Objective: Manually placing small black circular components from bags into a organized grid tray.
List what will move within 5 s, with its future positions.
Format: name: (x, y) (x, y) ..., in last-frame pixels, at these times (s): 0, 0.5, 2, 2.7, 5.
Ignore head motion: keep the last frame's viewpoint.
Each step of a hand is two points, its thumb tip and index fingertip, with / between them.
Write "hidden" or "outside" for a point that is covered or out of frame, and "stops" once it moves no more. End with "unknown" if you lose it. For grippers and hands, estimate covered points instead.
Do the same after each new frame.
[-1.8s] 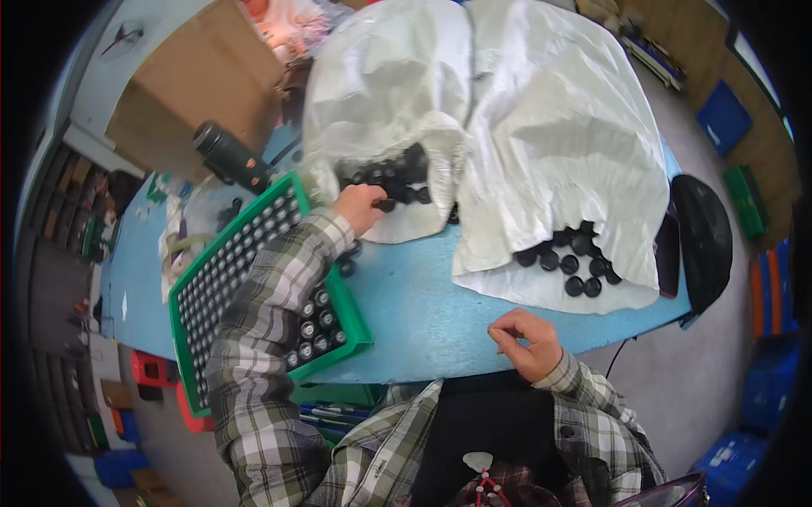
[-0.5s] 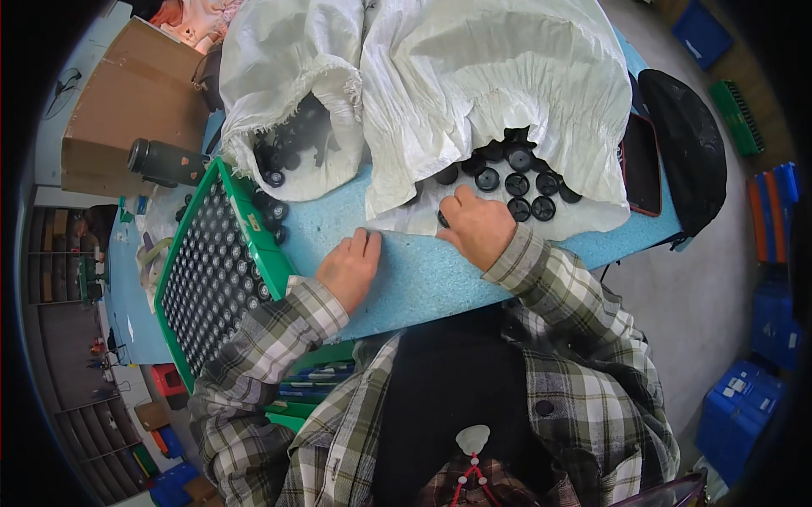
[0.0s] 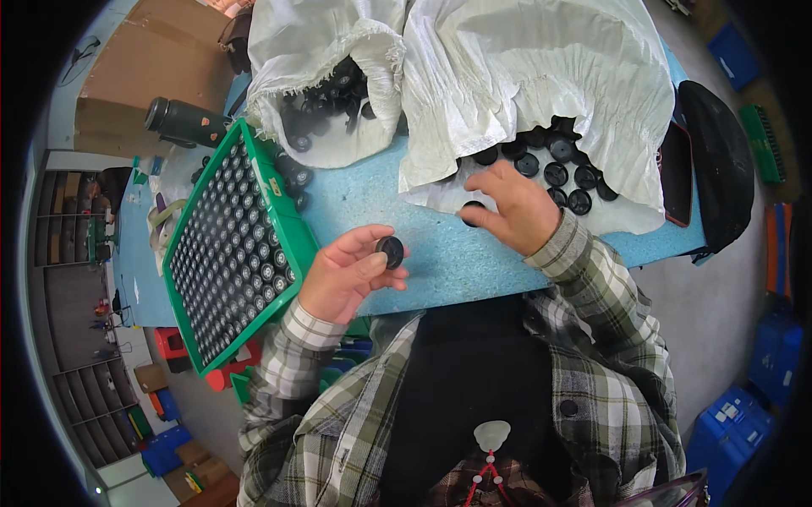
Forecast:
black wheel half with silver hub: (390, 252) (412, 261) (428, 273) stops
black round plastic cap: (473, 214) (481, 202) (448, 276) (443, 280) (443, 283)
left hand: (380, 258)/(393, 232) (392, 262)/(411, 238) (432, 303)/(420, 257) (437, 305)/(423, 260) (436, 309)/(420, 264)
right hand: (475, 210)/(483, 190) (480, 202)/(481, 183) (452, 258)/(446, 260) (448, 261)/(446, 266) (448, 265)/(446, 268)

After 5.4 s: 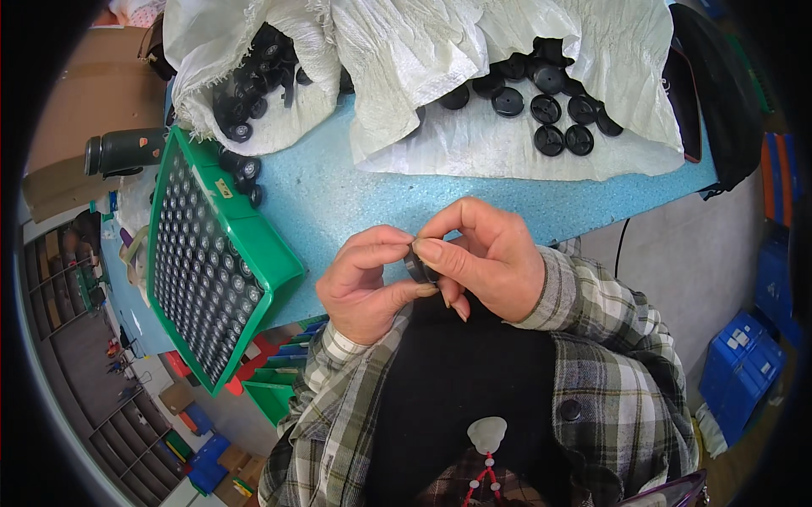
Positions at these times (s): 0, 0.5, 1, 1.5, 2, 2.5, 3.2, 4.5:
black wheel half with silver hub: (415, 266) (426, 269) (422, 271) (343, 271) hidden hidden hidden hidden
black round plastic cap: (429, 270) (432, 268) (426, 263) (340, 263) hidden hidden hidden hidden
left hand: (430, 292)/(402, 250) (435, 293)/(409, 256) (445, 290)/(417, 249) (346, 280)/(326, 262) (167, 332)/(168, 331) (175, 325)/(175, 327) (150, 298)/(145, 293) (378, 224)/(377, 207)
right hand: (432, 248)/(429, 247) (434, 251)/(428, 249) (433, 237)/(421, 250) (421, 216)/(423, 235) (394, 218)/(403, 226) (395, 230)/(400, 233) (376, 245)/(384, 245) (468, 131)/(464, 112)

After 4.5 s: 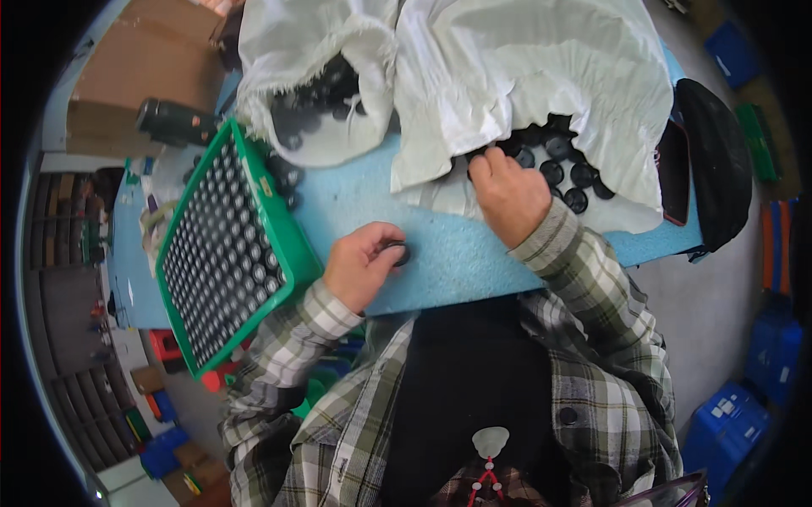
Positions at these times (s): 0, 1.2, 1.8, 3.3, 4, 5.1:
black wheel half with silver hub: (397, 253) (389, 251) (395, 265) (406, 275) (402, 275) (402, 301)
black round plastic cap: hidden (485, 190) (418, 262) (422, 272) (419, 276) (413, 302)
left hand: (396, 249)/(398, 235) (399, 268)/(391, 235) (384, 280)/(390, 244) (417, 305)/(405, 256) (411, 305)/(401, 256) (414, 331)/(404, 280)
right hand: (481, 185)/(481, 169) (482, 207)/(476, 173) (420, 260)/(411, 249) (418, 278)/(425, 269) (416, 274)/(422, 271) (414, 326)/(412, 290)

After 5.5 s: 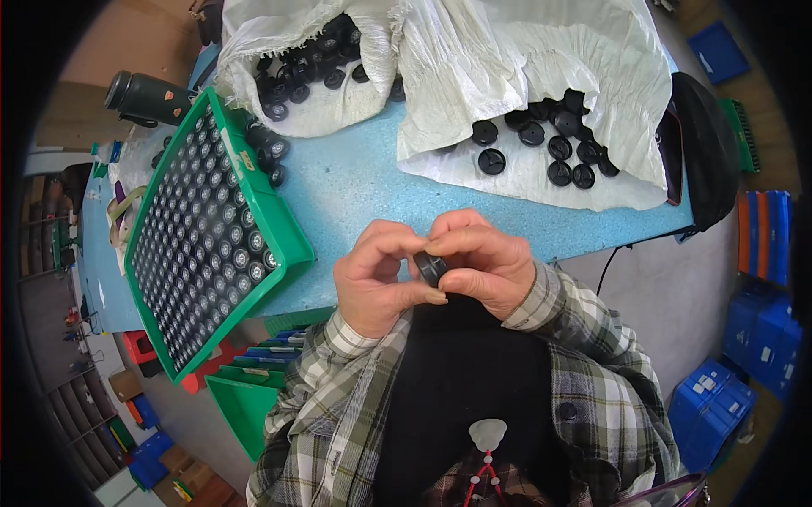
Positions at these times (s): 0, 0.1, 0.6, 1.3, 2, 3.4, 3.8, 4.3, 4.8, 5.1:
black round plastic cap: (436, 266) (424, 247) hidden hidden hidden hidden hidden hidden hidden hidden
black wheel half with silver hub: hidden hidden hidden hidden hidden (302, 147) (359, 197) (409, 242) (429, 245) (434, 246)
black round plastic cap: (491, 161) (491, 161) (491, 161) (491, 161) (491, 161) (483, 164) (495, 167) (496, 184) (466, 245) (459, 251)
left hand: (443, 294)/(424, 242) (439, 281)/(418, 233) (198, 271)/(189, 263) (149, 323)/(148, 325) (149, 320)/(153, 322) (308, 159)/(300, 136) (354, 208)/(364, 177) (387, 248)/(402, 215) (408, 251)/(421, 216) (423, 262)/(425, 219)
right hand: (446, 286)/(434, 246) (442, 270)/(429, 236) (439, 218)/(433, 231) (419, 212)/(420, 225) (412, 230)/(414, 241) (483, 178)/(493, 166) (499, 172)/(511, 160) (490, 191)/(498, 166) (473, 228)/(457, 223) (465, 232)/(454, 234)

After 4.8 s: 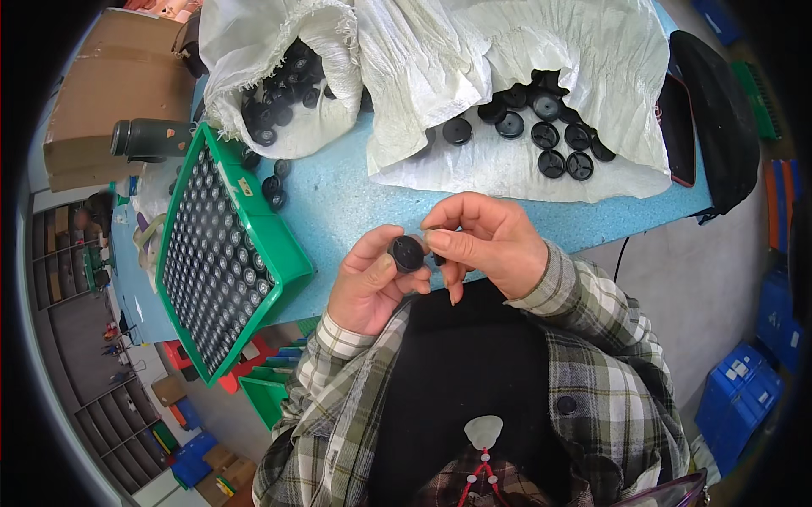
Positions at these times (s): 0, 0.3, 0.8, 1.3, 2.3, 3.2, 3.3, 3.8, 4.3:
black wheel half with silver hub: (406, 253) (409, 255) (407, 254) (406, 257) (388, 268) hidden hidden hidden hidden
black round plastic cap: (438, 253) (432, 260) (425, 257) (419, 257) (387, 259) hidden hidden hidden hidden
left hand: (383, 262)/(398, 226) (397, 272)/(402, 228) (412, 277)/(405, 230) (413, 287)/(403, 233) (412, 286)/(387, 246) (186, 325)/(183, 330) (189, 327)/(184, 333) (187, 326)/(191, 329) (242, 189)/(243, 180)
right hand: (438, 237)/(428, 231) (432, 242)/(427, 243) (423, 250)/(426, 245) (425, 271)/(420, 241) (416, 274)/(398, 243) (378, 257)/(383, 252) (378, 262)/(382, 257) (387, 279)/(388, 276) (427, 271)/(423, 265)

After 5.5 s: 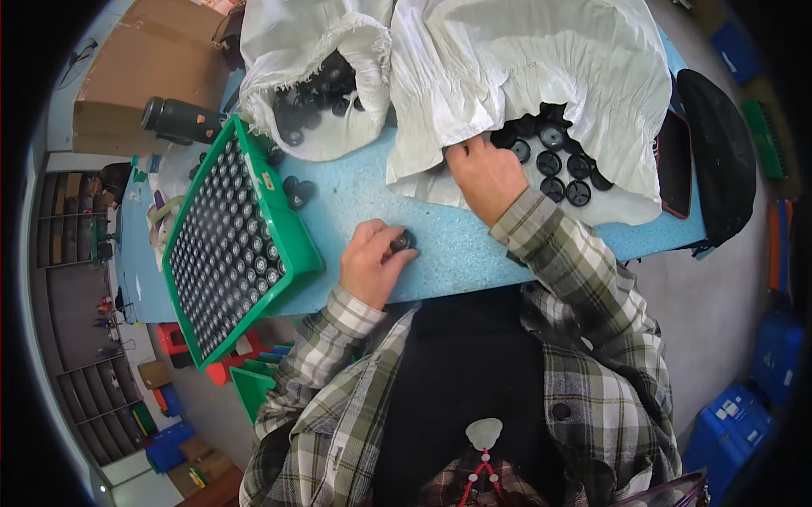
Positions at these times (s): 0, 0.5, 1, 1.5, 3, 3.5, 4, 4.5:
black wheel half with silver hub: (402, 241) (396, 242) (397, 258) (399, 263) (400, 267) (400, 271) (399, 279) (404, 280)
black round plastic cap: hidden (429, 245) (418, 255) (416, 263) (413, 265) (410, 272) (406, 277) (412, 279)
left hand: (409, 255)/(400, 229) (393, 256)/(398, 222) (388, 273)/(394, 236) (399, 289)/(390, 243) (406, 293)/(394, 249) (410, 299)/(395, 254) (411, 300)/(393, 260) (414, 305)/(397, 264)
right hand: (463, 166)/(467, 160) (433, 242)/(422, 230) (422, 251)/(416, 240) (420, 259)/(416, 248) (412, 270)/(412, 254) (417, 288)/(408, 253) (415, 294)/(405, 261) (419, 297)/(410, 263)

